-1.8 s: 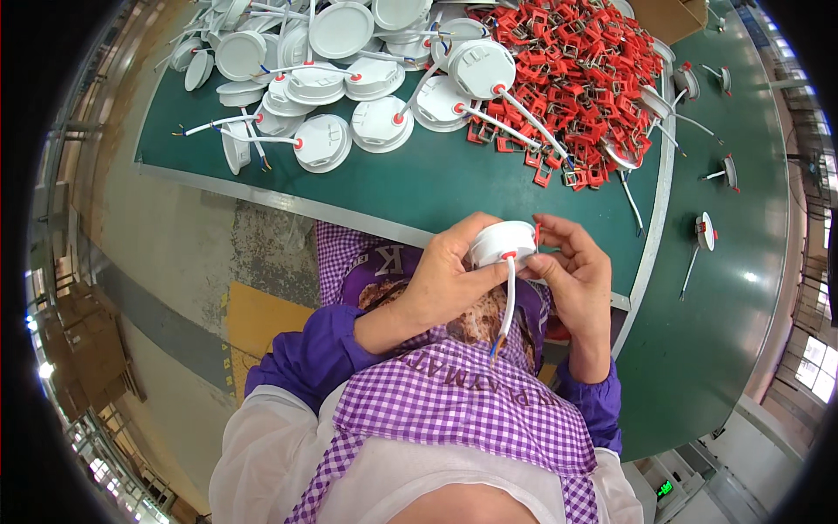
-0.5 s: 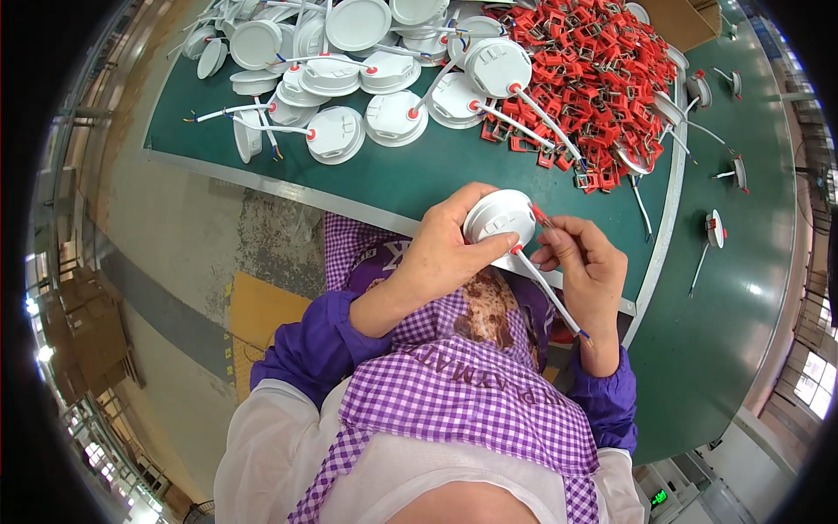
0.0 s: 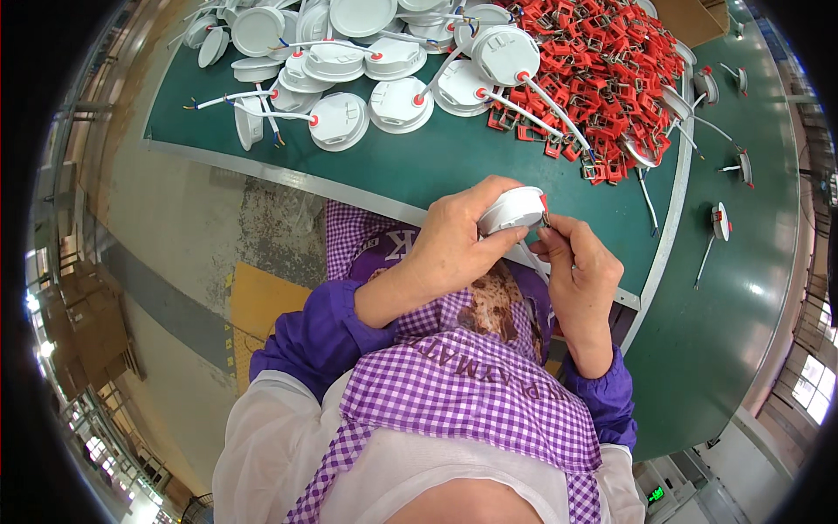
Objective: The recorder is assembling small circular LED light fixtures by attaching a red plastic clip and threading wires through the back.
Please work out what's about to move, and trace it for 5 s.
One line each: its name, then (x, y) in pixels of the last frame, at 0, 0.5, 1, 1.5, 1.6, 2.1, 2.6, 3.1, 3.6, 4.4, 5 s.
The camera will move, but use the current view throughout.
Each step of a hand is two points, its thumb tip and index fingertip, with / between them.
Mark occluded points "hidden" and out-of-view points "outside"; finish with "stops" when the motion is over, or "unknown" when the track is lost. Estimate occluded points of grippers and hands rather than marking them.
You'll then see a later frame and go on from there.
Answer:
white round LED fixture with wire: (512, 211) (506, 202) (553, 226) (740, 254) (763, 281) stops
white round LED fixture with wire: (505, 56) (505, 56) (505, 56) (505, 56) (507, 56) (512, 54) (532, 153) (528, 243) (508, 215) (509, 205) (512, 204)
red plastic spring clip: (545, 210) (544, 198) (586, 227) (738, 258) hidden hidden hidden hidden hidden hidden hidden
red plastic spring clip: hidden hidden hidden hidden hidden (597, 174) (588, 168) (603, 199) (571, 219) (582, 214) (555, 202)
left hand: (521, 230)/(520, 196) (521, 226)/(520, 195) (558, 258)/(564, 224) (554, 98)/(572, 79) (541, 73)/(561, 55) (511, 72)/(541, 33) (523, 155)/(519, 99) (519, 227)/(527, 211) (500, 206)/(502, 184) (502, 199)/(504, 178) (537, 219)/(525, 188)
right hand: (546, 231)/(547, 221) (545, 221)/(550, 217) (576, 250)/(587, 210) (732, 267)/(744, 255) (698, 242)/(706, 228) (587, 179)/(597, 166) (585, 181)/(589, 168) (610, 182)/(604, 170) (590, 218)/(590, 195) (577, 232)/(585, 217) (560, 225)/(566, 212)

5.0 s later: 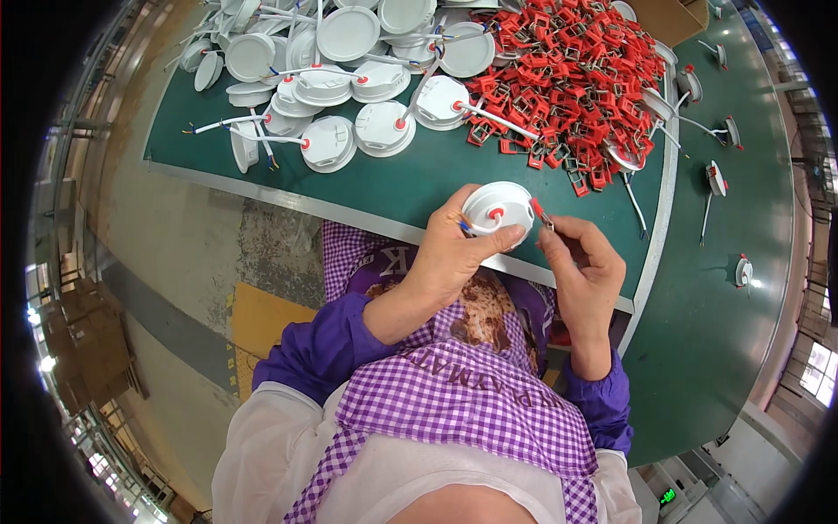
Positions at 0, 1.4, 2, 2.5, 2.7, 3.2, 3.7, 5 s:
white round LED fixture with wire: (498, 216) (512, 242) (487, 207) (487, 222) (487, 221) (495, 214) (499, 210) (594, 227)
red plastic spring clip: (540, 212) (548, 238) hidden hidden hidden hidden hidden (566, 239)
red plastic spring clip: hidden (580, 184) (570, 183) (567, 204) (566, 206) (580, 203) (535, 207) (639, 226)
left hand: (522, 229)/(509, 200) (527, 270)/(516, 243) (481, 235)/(483, 199) (493, 244)/(495, 209) (490, 235)/(493, 203) (510, 239)/(508, 208) (518, 235)/(509, 210) (532, 225)/(546, 178)
right hand: (545, 234)/(551, 221) (530, 262)/(552, 222) (572, 201)/(579, 185) (565, 213)/(575, 211) (570, 219)/(576, 214) (575, 217)/(584, 212) (545, 231)/(544, 218) (631, 250)/(642, 221)

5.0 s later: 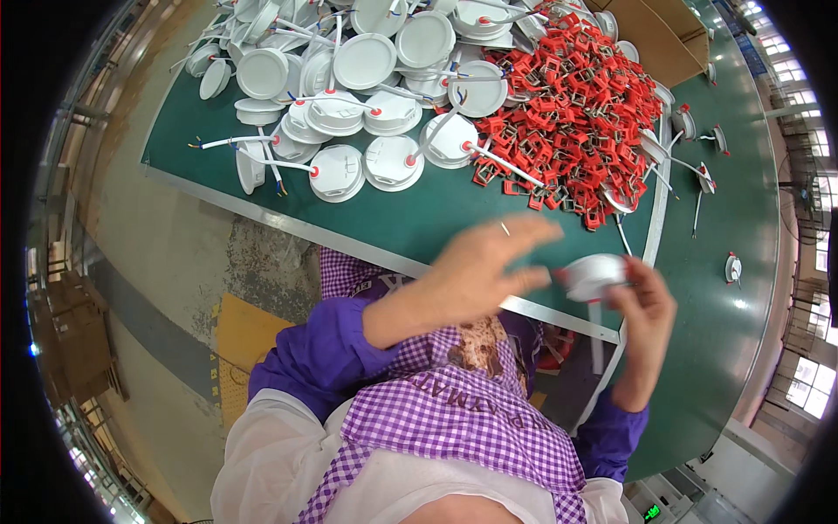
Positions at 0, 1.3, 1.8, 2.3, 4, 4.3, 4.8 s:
white round LED fixture with wire: (593, 276) (733, 258) stops
white round LED fixture with wire: (450, 138) (463, 211) (481, 233) (497, 233) (494, 247) (500, 262) (509, 255)
red plastic spring clip: hidden (546, 213) (541, 218) (535, 228) hidden hidden hidden
red plastic spring clip: hidden hidden hidden hidden (580, 188) (567, 198) (550, 242)
left hand: (533, 266)/(549, 224) (482, 239)/(458, 170) (490, 231)/(478, 210) (512, 246)/(505, 215) (505, 271)/(495, 244) (502, 267)/(505, 243) (506, 252)/(514, 232)
right hand: (620, 288)/(632, 261) (549, 216)/(565, 198) (549, 223)/(566, 213) (541, 243)/(549, 231) (573, 205)/(577, 195) (558, 210)/(563, 204) (547, 243)/(550, 239)

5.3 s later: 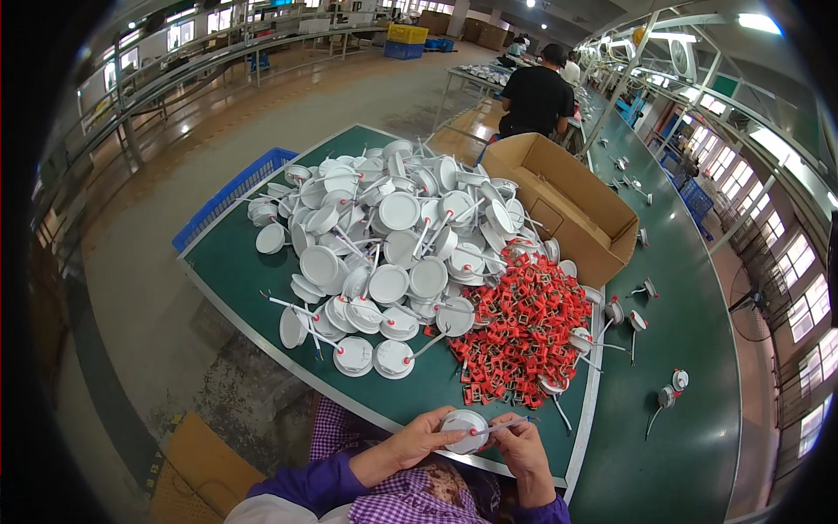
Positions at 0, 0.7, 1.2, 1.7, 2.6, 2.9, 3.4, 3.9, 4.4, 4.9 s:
white round LED fixture with wire: (463, 431) (457, 417) (460, 419) (461, 424) (455, 428) (454, 427) (453, 421) (461, 407) (466, 413) (475, 419)
red plastic spring clip: (495, 427) (498, 418) (496, 414) (496, 417) (488, 410) (485, 406) (482, 406) (531, 396) (483, 412) (493, 417)
right hand: (496, 425)/(491, 423) (505, 407)/(502, 409) (499, 411)/(498, 414) (496, 414)/(498, 417) (494, 408)/(496, 411) (491, 407)/(493, 408) (482, 409)/(484, 408) (537, 392)/(538, 391) (485, 426)/(490, 418) (493, 433)/(494, 424)

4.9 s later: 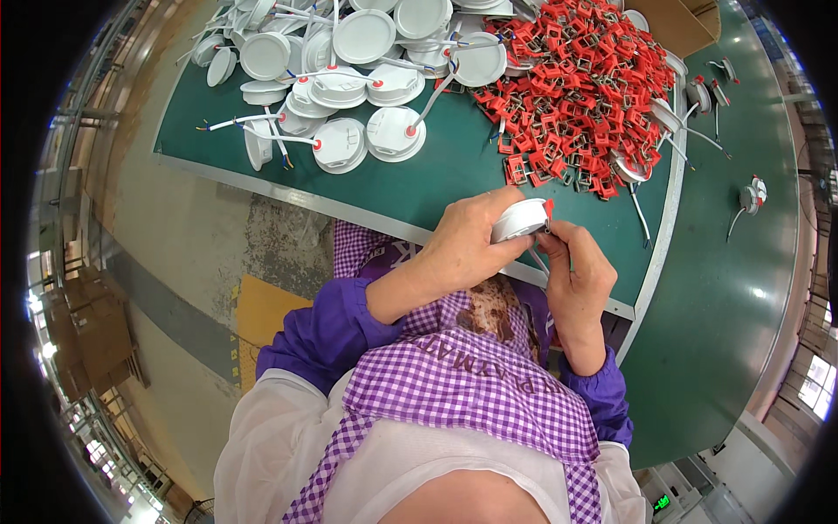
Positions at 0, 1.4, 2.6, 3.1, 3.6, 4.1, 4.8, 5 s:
white round LED fixture with wire: (521, 220) (713, 246) (813, 268) stops
white round LED fixture with wire: (395, 132) (395, 132) (467, 162) (475, 170) (498, 199) (503, 212) (495, 209) (488, 196)
red plastic spring clip: (549, 212) (726, 259) hidden hidden hidden hidden hidden hidden
red plastic spring clip: hidden hidden (568, 192) (569, 190) (567, 191) (565, 190) (566, 189) (577, 170)
left hand: (525, 238)/(526, 212) (468, 168)/(458, 116) (486, 189)/(482, 150) (492, 188)/(470, 137) (494, 188)/(495, 161) (502, 208)/(504, 188) (502, 217)/(510, 191) (496, 203)/(505, 177)
right hand: (549, 237)/(551, 225) (706, 262)/(724, 248) (562, 197)/(569, 203) (565, 196)/(569, 198) (564, 196)/(567, 198) (563, 195)/(567, 199) (564, 194)/(567, 200) (576, 176)/(580, 181)

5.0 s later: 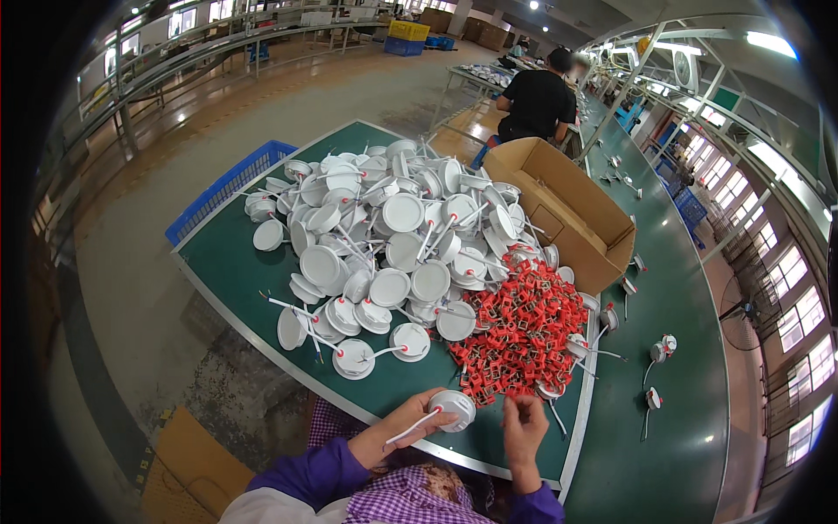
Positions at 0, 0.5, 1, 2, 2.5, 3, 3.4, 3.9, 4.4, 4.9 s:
white round LED fixture with wire: (452, 410) (456, 410) (452, 410) (452, 409) (453, 410) (444, 395) (449, 408) (456, 411) (463, 437) (605, 417)
red plastic spring clip: (512, 393) (581, 156) (452, 353) (478, 380) (478, 382) (490, 395) (469, 404) (476, 407) (486, 433) (622, 420)
left hand: (457, 415)/(462, 399) (459, 414)/(466, 398) (456, 414)/(463, 398) (453, 414)/(454, 398) (458, 414)/(461, 400) (450, 403)/(447, 383) (462, 417)/(456, 403) (466, 422)/(463, 407) (472, 453)/(471, 435) (435, 375)/(443, 345)
right hand: (511, 397)/(514, 400) (579, 166)/(581, 172) (453, 360)/(462, 357) (478, 385)/(484, 386) (480, 388)/(485, 389) (488, 400)/(491, 399) (472, 413)/(478, 408) (476, 421)/(478, 417) (479, 446)/(490, 424) (610, 426)/(621, 413)

